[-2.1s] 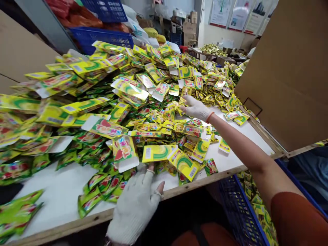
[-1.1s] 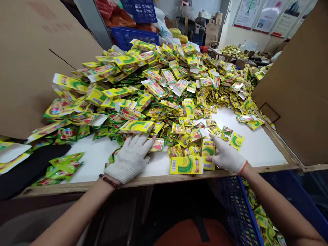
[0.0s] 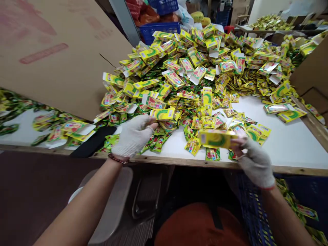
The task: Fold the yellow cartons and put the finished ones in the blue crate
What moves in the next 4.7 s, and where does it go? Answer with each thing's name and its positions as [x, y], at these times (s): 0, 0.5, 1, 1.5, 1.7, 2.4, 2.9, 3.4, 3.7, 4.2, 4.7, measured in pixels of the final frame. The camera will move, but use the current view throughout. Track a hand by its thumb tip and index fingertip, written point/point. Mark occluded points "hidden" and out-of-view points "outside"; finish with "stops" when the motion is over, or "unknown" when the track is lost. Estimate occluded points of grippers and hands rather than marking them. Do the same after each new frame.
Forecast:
yellow watermelon-print carton: [216, 139] [238, 139] stops
bunch of yellow and green sachets: hidden [194, 145] [190, 142] [178, 134] [179, 139] [179, 145] [183, 144] [180, 144] stops
left hand: [159, 125]/[159, 123] [195, 146]/[187, 145] [188, 142]/[185, 142] [177, 135]/[174, 128] [177, 140]/[173, 131] [179, 136]/[180, 131] [185, 136]/[184, 135] [181, 135]/[179, 144] [175, 134]/[175, 142] [173, 131]/[175, 139] [179, 136]/[178, 135]
right hand: [235, 147]/[230, 141] [210, 147]/[209, 144] [221, 142]/[217, 139] [197, 140]/[194, 138] [189, 136]/[188, 132] [187, 142]/[188, 137] [186, 137]/[185, 134] [183, 135]/[190, 139] [177, 140]/[184, 140] [179, 135]/[178, 135] [180, 135]/[184, 135]

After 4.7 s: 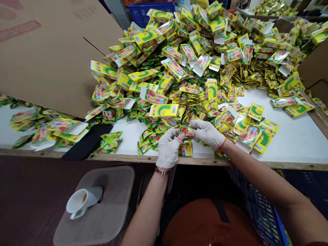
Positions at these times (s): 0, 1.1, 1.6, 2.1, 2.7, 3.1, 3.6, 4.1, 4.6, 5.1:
yellow watermelon-print carton: [164, 111] [164, 111] [164, 111] [166, 111] [186, 148] [191, 154] [194, 155] [198, 149] [201, 145] [200, 145]
bunch of yellow and green sachets: [186, 141] [189, 136] [194, 129] [197, 127] [207, 145] [207, 151] [207, 153] hidden hidden hidden
left hand: [186, 134]/[183, 133] [186, 136]/[182, 139] [185, 127]/[181, 127] [171, 117]/[166, 111] [187, 152]/[188, 143] [190, 155]/[191, 145] [192, 155]/[194, 143] [201, 150]/[197, 133] [197, 148]/[194, 136] [197, 139]/[195, 133]
right hand: [187, 133]/[190, 132] [191, 132]/[194, 135] [190, 131]/[190, 123] [195, 126]/[192, 118] [204, 144]/[204, 140] [204, 151]/[204, 150] [206, 152]/[203, 149] [204, 154]/[201, 156] [207, 144]/[205, 139] [205, 141]/[201, 134]

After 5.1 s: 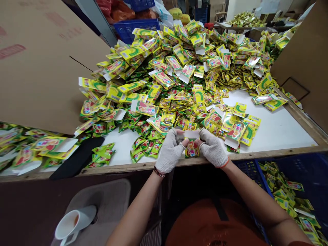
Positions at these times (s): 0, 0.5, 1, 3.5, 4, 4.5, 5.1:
yellow watermelon-print carton: [213, 120] [213, 120] [213, 120] [213, 120] [213, 120] [215, 115] [202, 138]
bunch of yellow and green sachets: hidden hidden hidden [195, 141] [195, 137] [237, 119] [224, 129]
left hand: [188, 140]/[186, 135] [189, 142]/[190, 143] [183, 153]/[191, 143] [188, 140]/[185, 144] [195, 137]/[188, 138] [217, 123]/[212, 115] [200, 142]/[198, 130]
right hand: [196, 141]/[192, 134] [191, 142]/[190, 145] [198, 151]/[189, 142] [198, 136]/[199, 138] [196, 137]/[197, 129] [242, 118]/[240, 113] [225, 130]/[222, 122]

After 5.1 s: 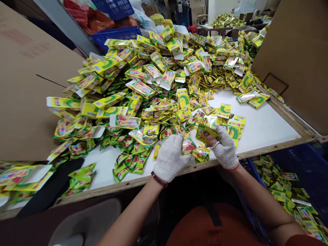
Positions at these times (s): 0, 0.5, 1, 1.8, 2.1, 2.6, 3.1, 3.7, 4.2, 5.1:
yellow watermelon-print carton: [187, 146] [183, 156] [178, 155] [175, 154] [169, 154] [172, 157] [170, 160] [170, 158] [177, 152] hidden
bunch of yellow and green sachets: [207, 135] [194, 151] [187, 149] hidden hidden hidden hidden hidden hidden hidden
left hand: [187, 150]/[183, 139] [181, 162]/[183, 147] [178, 160]/[176, 144] [179, 154]/[175, 142] [170, 155]/[161, 149] [170, 155]/[170, 156] [168, 156]/[171, 153] [167, 157]/[170, 149] [164, 154]/[163, 146] [186, 137]/[184, 132]
right hand: [207, 136]/[205, 128] [194, 151]/[194, 151] [189, 153]/[186, 149] [181, 153]/[170, 154] [179, 151]/[173, 145] [177, 151]/[177, 150] [171, 156]/[172, 159] [175, 154]/[168, 153] [184, 147]/[182, 140] [195, 125]/[190, 120]

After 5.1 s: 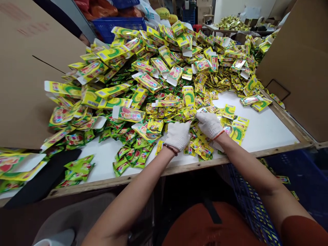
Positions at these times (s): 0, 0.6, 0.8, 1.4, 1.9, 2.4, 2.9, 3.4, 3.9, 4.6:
yellow watermelon-print carton: [225, 135] [225, 135] [225, 135] [225, 135] [225, 135] [225, 135] [225, 135] [225, 136] [211, 135] [193, 153]
bunch of yellow and green sachets: hidden hidden [201, 124] [194, 139] [192, 143] [190, 142] [189, 142] [248, 131] [241, 131] [205, 147]
left hand: [190, 134]/[188, 129] [200, 131]/[200, 126] [194, 126]/[191, 129] [191, 136]/[188, 140] [186, 138]/[183, 143] [190, 141]/[189, 140] [188, 139]/[189, 136] [217, 135]/[228, 131] [210, 142]/[212, 132] [192, 156]/[193, 145]
right hand: [200, 123]/[195, 119] [212, 119]/[211, 115] [208, 122]/[209, 120] [197, 140]/[200, 140] [198, 138]/[202, 142] [200, 138]/[202, 142] [194, 143]/[195, 137] [251, 130]/[246, 125] [243, 134]/[240, 127] [203, 146]/[203, 146]

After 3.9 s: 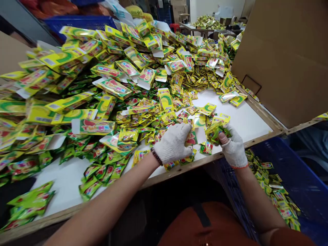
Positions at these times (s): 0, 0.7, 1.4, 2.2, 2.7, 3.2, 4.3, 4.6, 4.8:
yellow watermelon-print carton: [190, 137] [170, 159] [167, 162] [166, 162] [160, 161] [162, 161] [165, 162] [167, 162] [163, 159]
bunch of yellow and green sachets: [216, 130] [183, 151] [179, 154] [177, 155] [174, 152] [176, 153] [175, 155] hidden hidden
left hand: [189, 145]/[191, 133] [172, 162]/[172, 150] [167, 164]/[169, 154] [166, 163]/[167, 148] [163, 162]/[163, 148] [163, 164]/[165, 146] [166, 165]/[167, 148] [168, 163]/[170, 149] [167, 160]/[164, 144]
right hand: [218, 133]/[217, 126] [181, 150]/[182, 150] [178, 155]/[176, 149] [176, 153]/[174, 151] [178, 156]/[173, 146] [181, 155]/[174, 146] [178, 156]/[183, 159] [177, 159]/[175, 166] [171, 159]/[166, 158]

